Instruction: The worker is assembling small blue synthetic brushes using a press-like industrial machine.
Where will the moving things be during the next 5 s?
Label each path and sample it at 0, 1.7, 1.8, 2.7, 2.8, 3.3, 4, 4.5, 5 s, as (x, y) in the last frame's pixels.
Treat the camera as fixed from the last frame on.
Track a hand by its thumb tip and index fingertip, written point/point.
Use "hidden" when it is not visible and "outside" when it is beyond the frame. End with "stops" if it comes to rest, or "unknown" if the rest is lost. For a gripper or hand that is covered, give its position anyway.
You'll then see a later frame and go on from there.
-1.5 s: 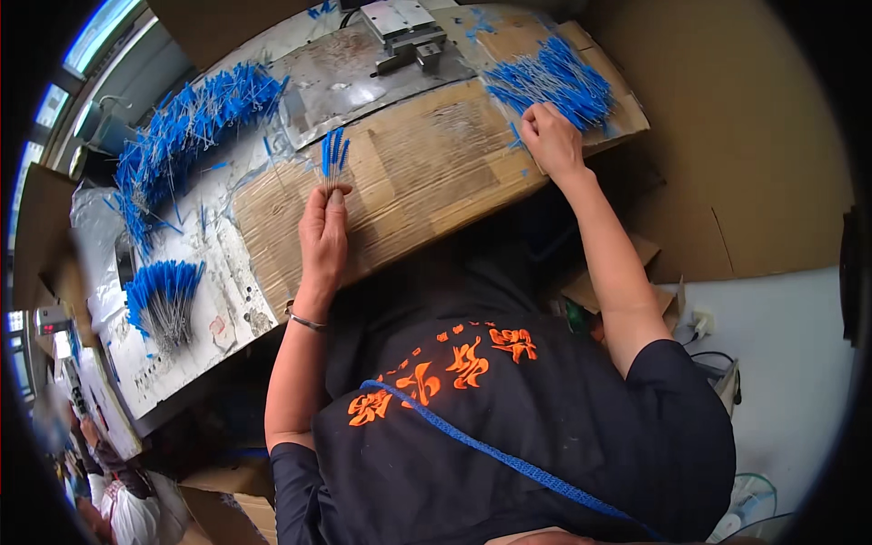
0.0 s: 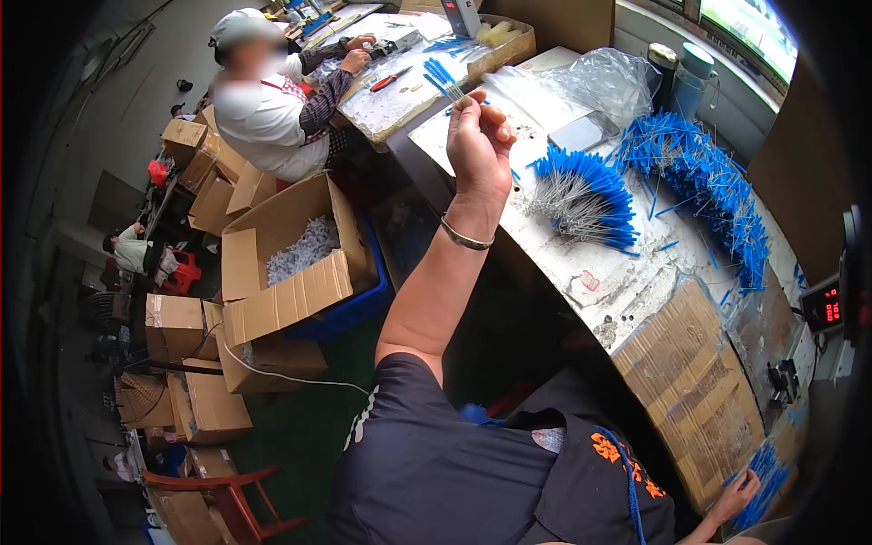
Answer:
bunch of blue brushes: (446, 83) (683, 315) (676, 306) (758, 334) (757, 334) (764, 330) (779, 363) (772, 373) (733, 397)
blue brush with wire stem: hidden (742, 391) (741, 390) (765, 380) (766, 379) (765, 371) hidden hidden hidden
left hand: (455, 103)/(468, 97) (672, 342)/(674, 346) (660, 328)/(662, 332) (741, 346)/(738, 348) (741, 346)/(738, 348) (748, 338)/(745, 338) (763, 356)/(761, 354) (756, 366)/(756, 363) (714, 407)/(708, 412)
right hand: (748, 472)/(753, 467) (734, 422)/(737, 418) (732, 404)/(736, 402) (756, 389)/(755, 390) (757, 389)/(755, 390) (757, 383)/(755, 381) (760, 401)/(757, 398) (763, 401)/(761, 396) (760, 385)/(752, 360)

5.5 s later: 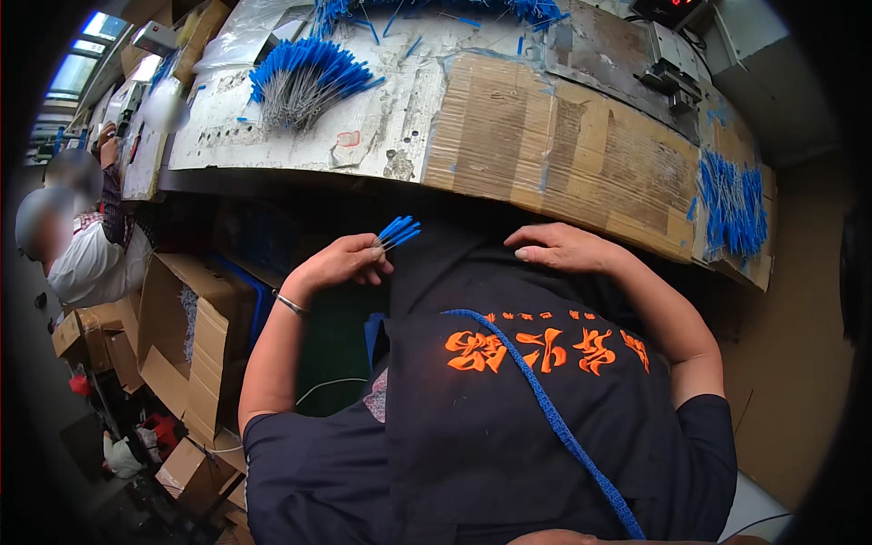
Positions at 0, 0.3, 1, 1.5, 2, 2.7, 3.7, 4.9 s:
bunch of blue brushes: (396, 236) (379, 267) (416, 225) (489, 239) (502, 217) (562, 164) (603, 83) (628, 72)
blue brush with wire stem: hidden hidden hidden hidden hidden hidden (671, 170) (667, 119)
left hand: (383, 253)/(385, 265) (363, 287)/(372, 292) (399, 248)/(408, 258) (480, 253)/(490, 266) (488, 235)/(499, 248) (546, 185)/(547, 190) (588, 96)/(586, 99) (618, 84)/(613, 85)
right hand: (525, 254)/(520, 244) (554, 306)/(531, 276) (524, 233)/(510, 201) (501, 224)/(489, 178) (695, 196)/(705, 182) (713, 201)/(716, 202) (685, 197)/(690, 198) (667, 145)/(666, 147)

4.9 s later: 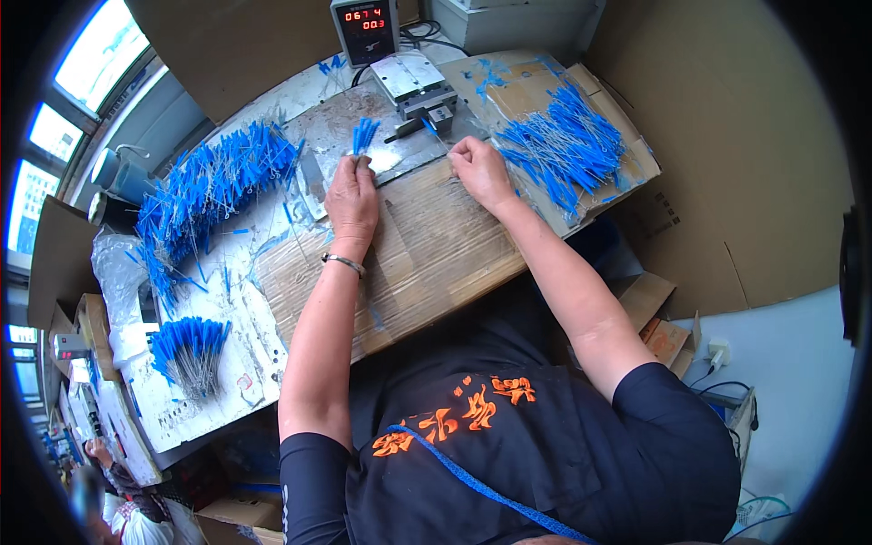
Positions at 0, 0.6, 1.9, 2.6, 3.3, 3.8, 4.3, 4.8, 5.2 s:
bunch of blue brushes: (364, 139) (392, 128) (409, 254) (427, 259) (463, 325) (376, 268) (369, 281) (384, 168) (354, 141)
blue brush with wire stem: (435, 134) hidden (434, 217) (445, 243) hidden hidden hidden hidden hidden
blue brush with wire stem: hidden hidden hidden hidden hidden hidden (525, 195) (477, 217) (437, 153)
left hand: (364, 160)/(364, 162) (388, 142)/(383, 147) (422, 275)/(434, 272) (442, 285)/(455, 282) (470, 356)/(479, 345) (398, 295)/(406, 295) (381, 299)/(390, 295) (385, 188)/(385, 186) (365, 156)/(375, 158)
right hand: (452, 155)/(455, 156) (525, 173)/(528, 168) (434, 214)/(424, 217) (453, 224)/(439, 232) (536, 160)/(542, 158) (537, 156)/(544, 157) (526, 169)/(530, 169) (487, 186)/(479, 183) (455, 169)/(459, 171)

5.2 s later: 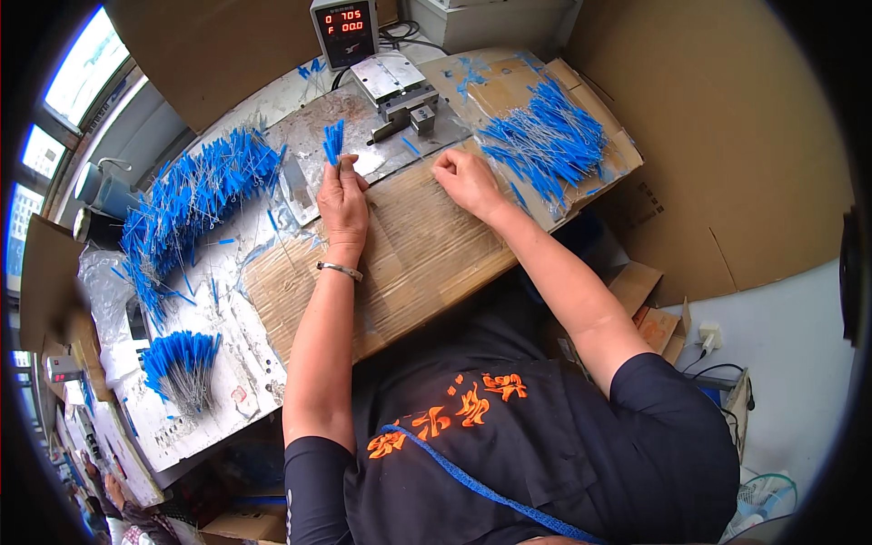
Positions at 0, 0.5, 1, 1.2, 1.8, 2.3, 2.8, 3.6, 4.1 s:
bunch of blue brushes: (334, 144) (337, 145) (357, 124) (374, 124) (413, 125) (360, 115) (382, 107) (344, 123) (357, 124)
blue brush with wire stem: (417, 153) (413, 134) (404, 127) (404, 127) hidden hidden hidden hidden hidden
blue brush with wire stem: hidden hidden hidden hidden hidden hidden (438, 209) (414, 133) (408, 126)
left hand: (346, 159)/(355, 160) (348, 161)/(355, 163) (356, 141)/(353, 145) (365, 143)/(360, 145) (388, 146)/(387, 145) (359, 145)/(351, 140) (377, 142)/(369, 138) (348, 148)/(343, 151) (355, 147)/(348, 149)
right hand: (435, 168)/(439, 170) (427, 154)/(430, 157) (433, 153)/(439, 155) (507, 156)/(512, 148) (540, 150)/(543, 148) (508, 128)/(507, 129) (449, 186)/(443, 186) (421, 147)/(426, 148) (426, 148)/(430, 148)

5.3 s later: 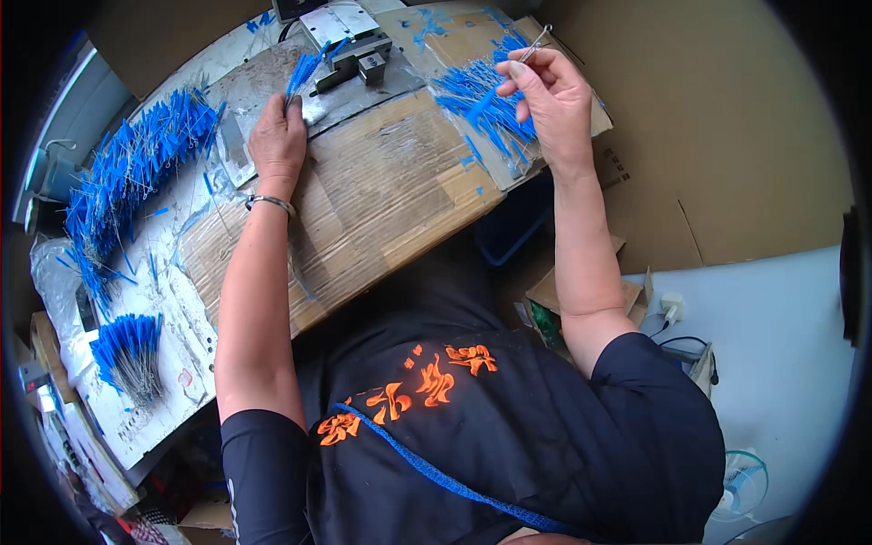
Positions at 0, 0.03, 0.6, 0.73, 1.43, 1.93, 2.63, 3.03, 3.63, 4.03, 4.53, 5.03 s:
bunch of blue brushes: (301, 75) (301, 75) (306, 74) (311, 72) (304, 75) (309, 74) (307, 76) (313, 75) (333, 83) (299, 73) (305, 73) (316, 74)
small tangle of blue brushes: (504, 82) (488, 85) (417, 123) (413, 130) (411, 130) hidden hidden hidden hidden hidden hidden hidden
blue brush with wire stem: hidden hidden hidden hidden hidden (368, 101) (368, 80) (358, 74) hidden hidden hidden hidden
blue brush with wire stem: hidden hidden hidden hidden hidden hidden hidden hidden (429, 97) (357, 109) (367, 80) (358, 69)
left hand: (298, 98)/(291, 103) (297, 99)/(290, 104) (299, 99)/(291, 103) (302, 97)/(294, 103) (301, 101)/(294, 104) (301, 100)/(295, 106) (301, 100)/(294, 107) (302, 99)/(296, 104) (318, 104)/(306, 111) (298, 100)/(292, 107) (299, 98)/(294, 105) (306, 98)/(298, 103)
right hand: (511, 69)/(508, 67) (503, 71)/(499, 69) (433, 120)/(430, 113) (409, 104)/(418, 98) (431, 139)/(424, 132) (388, 125)/(381, 119) (385, 104)/(375, 99) (397, 98)/(395, 93) (426, 73)/(427, 72) (375, 115)/(376, 111) (370, 94)/(375, 100) (390, 85)/(396, 89)

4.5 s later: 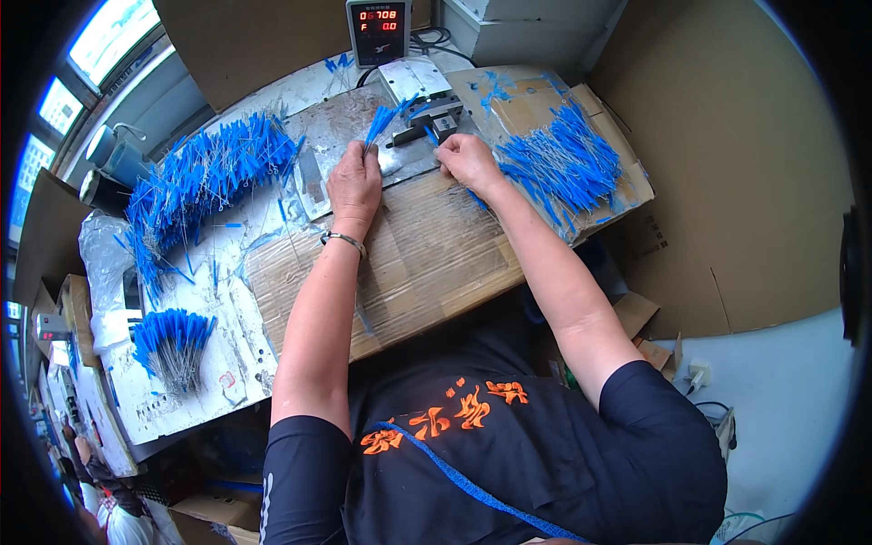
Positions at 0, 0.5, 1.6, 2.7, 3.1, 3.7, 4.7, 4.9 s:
bunch of blue brushes: (379, 124) (389, 127) (374, 124) (392, 127) (401, 135) (379, 124) (393, 128) (398, 132)
blue brush with wire stem: hidden hidden hidden (493, 163) (468, 163) (436, 140) hidden hidden
right hand: (436, 152)/(440, 158) (455, 147)/(460, 151) (449, 159)/(453, 161) (499, 178)/(508, 175) (485, 175)/(489, 176) (443, 152)/(448, 155) (483, 182)/(492, 176) (491, 217)/(498, 212)

